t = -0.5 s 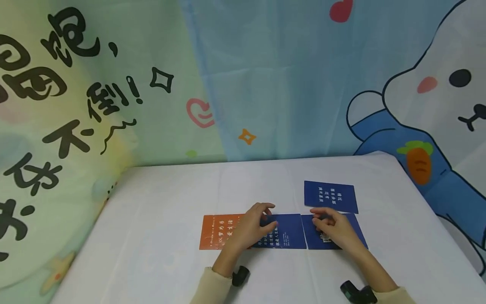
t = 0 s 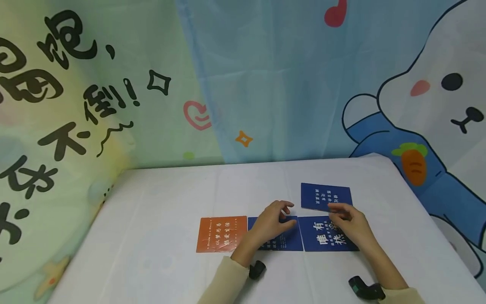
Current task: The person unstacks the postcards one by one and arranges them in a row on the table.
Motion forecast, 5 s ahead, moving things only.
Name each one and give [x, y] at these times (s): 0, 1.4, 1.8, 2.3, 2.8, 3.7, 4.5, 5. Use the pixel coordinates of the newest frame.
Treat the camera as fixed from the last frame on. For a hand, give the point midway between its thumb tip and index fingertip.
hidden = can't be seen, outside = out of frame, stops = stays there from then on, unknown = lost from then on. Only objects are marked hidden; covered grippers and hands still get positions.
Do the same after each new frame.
blue postcard with four short lines of white text: [327, 198] [326, 197] [324, 195] [322, 192] [315, 196] [297, 197] [273, 199] [254, 204]
left hand: [302, 211] [312, 200] [310, 197] [307, 192] [299, 196] [282, 197] [259, 200] [241, 204]
right hand: [335, 208] [356, 196] [355, 195] [355, 195] [345, 199] [329, 200] [306, 198] [287, 203]

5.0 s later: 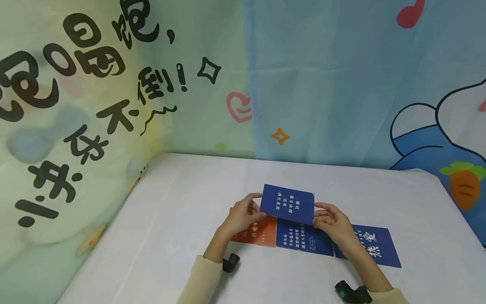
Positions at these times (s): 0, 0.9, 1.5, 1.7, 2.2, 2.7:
blue postcard with four short lines of white text: [287, 204] [258, 207] [240, 210] [234, 210] [218, 211] [211, 213]
left hand: [273, 202] [245, 207] [229, 208] [222, 209] [205, 211] [199, 211]
right hand: [321, 208] [290, 208] [273, 212] [267, 214] [249, 215] [238, 220]

